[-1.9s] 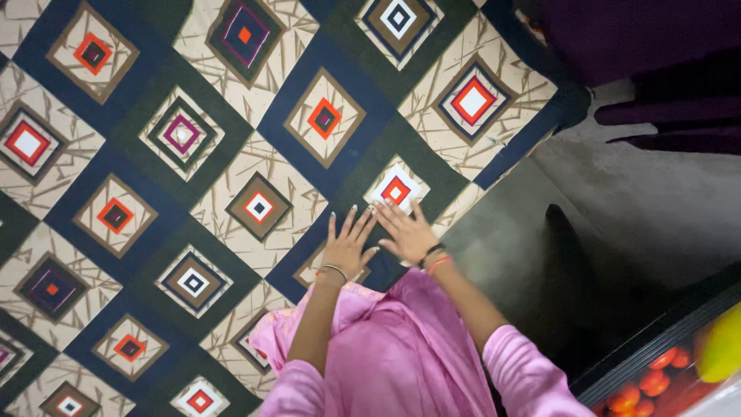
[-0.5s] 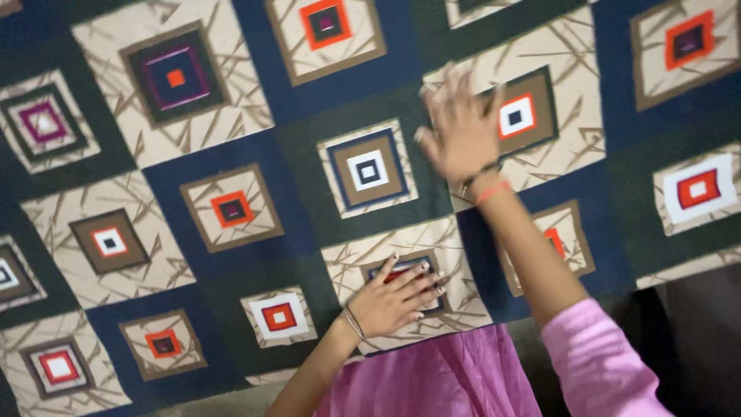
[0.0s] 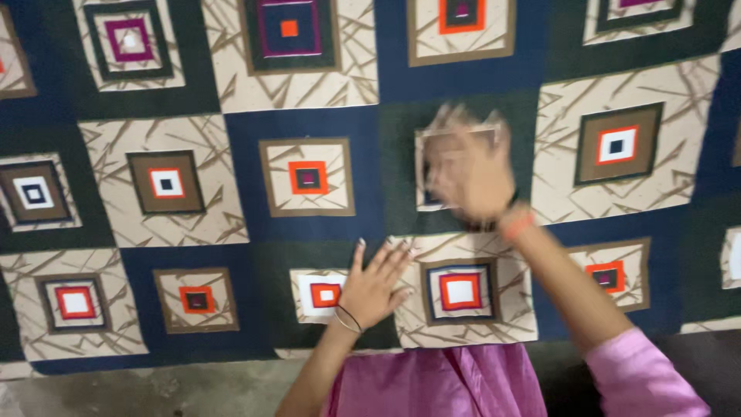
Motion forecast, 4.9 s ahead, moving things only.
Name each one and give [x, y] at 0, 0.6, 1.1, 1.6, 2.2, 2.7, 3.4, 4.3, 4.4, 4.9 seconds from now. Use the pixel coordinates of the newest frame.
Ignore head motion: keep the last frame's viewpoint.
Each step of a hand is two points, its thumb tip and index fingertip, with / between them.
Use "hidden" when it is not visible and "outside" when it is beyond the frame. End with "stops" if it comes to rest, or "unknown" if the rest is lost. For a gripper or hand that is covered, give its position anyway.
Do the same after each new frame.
dark patterned pillowcase: hidden hidden hidden outside outside outside outside outside outside [611, 279]
left hand: [404, 288]/[406, 250] [410, 274]/[400, 243] [557, 335]/[553, 289] outside outside outside outside outside outside/[724, 407] [586, 320]/[594, 274]
right hand: [438, 182]/[434, 145] [469, 352]/[442, 333] [578, 299]/[600, 270] outside outside outside outside outside outside [616, 296]/[676, 278]

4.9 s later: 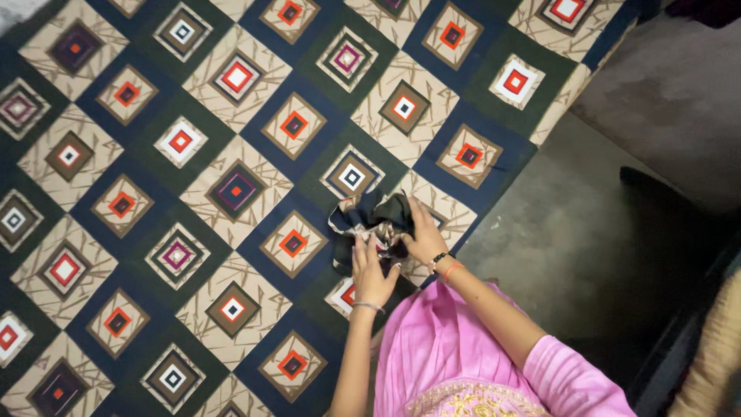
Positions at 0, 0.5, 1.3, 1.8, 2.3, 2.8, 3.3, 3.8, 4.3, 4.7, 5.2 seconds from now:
dark patterned pillowcase: [370, 229] [331, 259] stops
dark patterned pillowcase: outside outside outside outside outside outside outside outside outside [668, 381] [461, 278]
left hand: [397, 266]/[371, 235] [414, 271]/[404, 240] [644, 385]/[669, 352] outside outside outside outside outside [689, 387]/[736, 383] [580, 355]/[585, 342] [445, 294]/[437, 267]
right hand: [405, 236]/[412, 198] [425, 272]/[419, 238] [646, 389]/[681, 362] outside outside outside outside outside outside [654, 401]/[648, 388] [498, 297]/[497, 274]

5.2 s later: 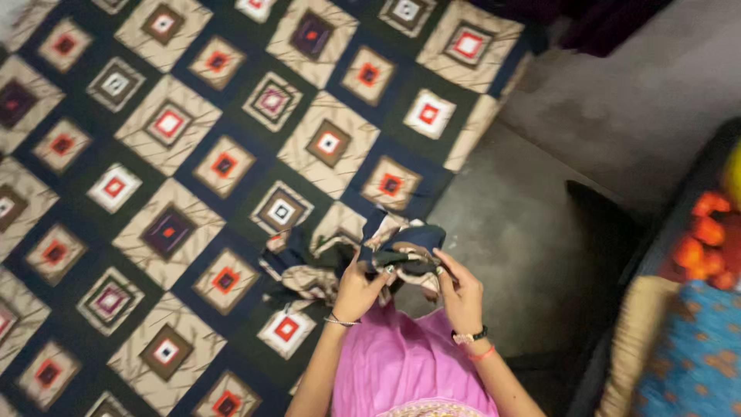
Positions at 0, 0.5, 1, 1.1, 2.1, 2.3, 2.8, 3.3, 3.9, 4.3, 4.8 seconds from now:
dark patterned pillowcase: [399, 253] [336, 206] stops
blue floral pillow: [700, 353] [700, 353] [700, 353] [700, 353] [677, 370] [658, 363] [639, 376] [549, 348] [293, 316] [201, 334] [221, 319]
left hand: [390, 271]/[382, 248] [353, 236]/[324, 206] [372, 264]/[371, 233] [392, 281]/[395, 249] [606, 386]/[602, 331] [605, 362]/[576, 306] [589, 338]/[572, 328] [448, 307]/[461, 310] [202, 376]/[220, 351] [129, 379]/[142, 368] [293, 367]/[264, 343]
right hand: [440, 270]/[438, 250] [362, 237]/[365, 204] [378, 268]/[379, 236] [394, 285]/[401, 253] [688, 397]/[737, 398] [710, 383]/outside outside [651, 408]/[639, 410] [365, 323]/[369, 316] [239, 299]/[251, 292] [298, 369]/[272, 350]

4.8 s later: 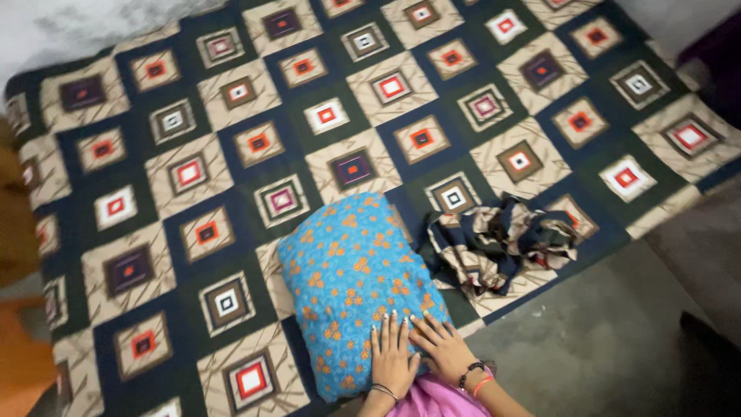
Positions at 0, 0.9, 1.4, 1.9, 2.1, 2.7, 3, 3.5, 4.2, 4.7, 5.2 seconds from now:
tan pillow: outside outside outside outside outside outside outside outside [662, 152] [611, 107] [562, 109]
left hand: [419, 355]/[403, 319] [577, 412]/[594, 373] outside outside outside outside outside [626, 331]/[611, 314] [555, 198]/[538, 190] [529, 157]/[514, 153] [516, 178]/[488, 171]
right hand: [421, 360]/[408, 329] [570, 407]/[599, 378] outside outside outside outside outside outside [683, 184]/[696, 193] [623, 120]/[625, 119] [582, 135]/[588, 121]

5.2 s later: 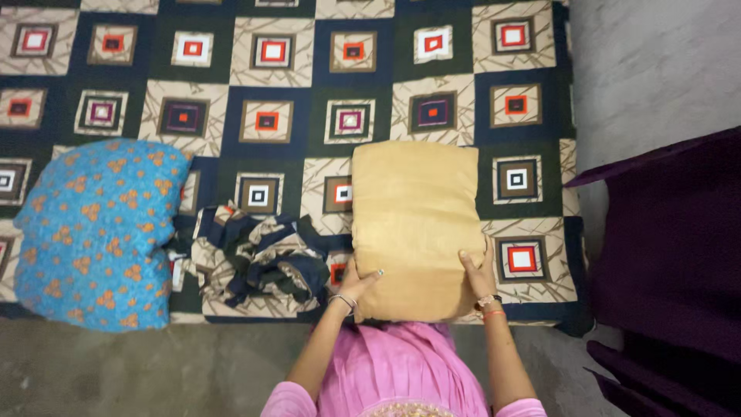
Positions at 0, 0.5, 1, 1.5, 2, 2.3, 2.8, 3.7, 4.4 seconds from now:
dark patterned pillowcase: [280, 264] [280, 264] [280, 264] [283, 273] [242, 299] [219, 325] [217, 348] [165, 330] [277, 217]
tan pillow: [417, 232] [418, 227] [374, 275] stops
left hand: [380, 272]/[360, 250] [377, 277]/[354, 270] [336, 289]/[329, 268] [300, 308]/[304, 302] [250, 302]/[241, 284] [253, 295]/[251, 284] [253, 321]/[248, 292] [11, 290]/outside [308, 180]/[305, 173]
right hand: [461, 254]/[482, 237] [471, 264]/[480, 266] [407, 269]/[406, 248] [320, 310]/[312, 269] [289, 324]/[285, 310] [272, 348]/[252, 324] [281, 309]/[278, 292] [386, 343]/[384, 326] [403, 271]/[401, 267]

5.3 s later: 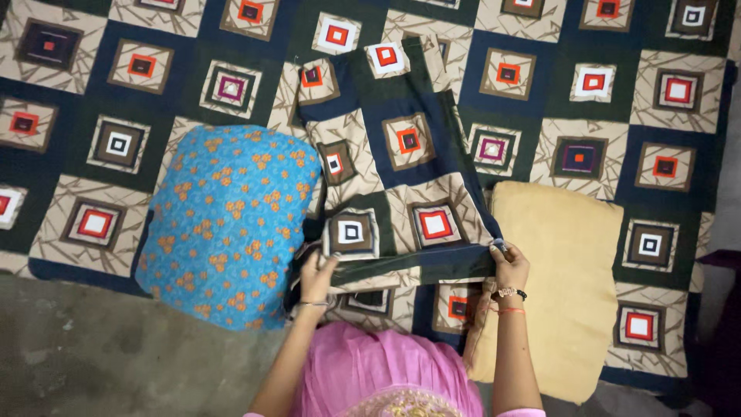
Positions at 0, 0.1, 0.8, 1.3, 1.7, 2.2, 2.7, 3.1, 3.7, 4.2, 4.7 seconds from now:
dark patterned pillowcase: [388, 174] [381, 166] [359, 132] [352, 111] [352, 111] [352, 111] [352, 111] [345, 109] [354, 100] [345, 99] [368, 80]
tan pillow: [550, 290] [550, 290] [550, 290] [550, 290] [481, 199] [475, 196] [474, 193] [492, 195] [488, 238] [451, 259] [440, 261]
left hand: [334, 261]/[332, 255] [320, 255]/[311, 254] [333, 274]/[336, 255] [410, 264]/[412, 247] [439, 219]/[425, 215] [468, 213]/[458, 216] [461, 199]/[444, 208] [400, 230]/[398, 220] [336, 190]/[336, 187] [328, 178]/[328, 176] [356, 172]/[355, 167]
right hand: [492, 247]/[496, 240] [483, 250]/[491, 243] [420, 266]/[424, 250] [465, 243]/[477, 224] [519, 202]/[551, 187] [483, 217]/[507, 209] [452, 216]/[483, 195] [488, 207]/[503, 209] [507, 248]/[518, 250] [464, 285]/[476, 272] [459, 273]/[475, 266]

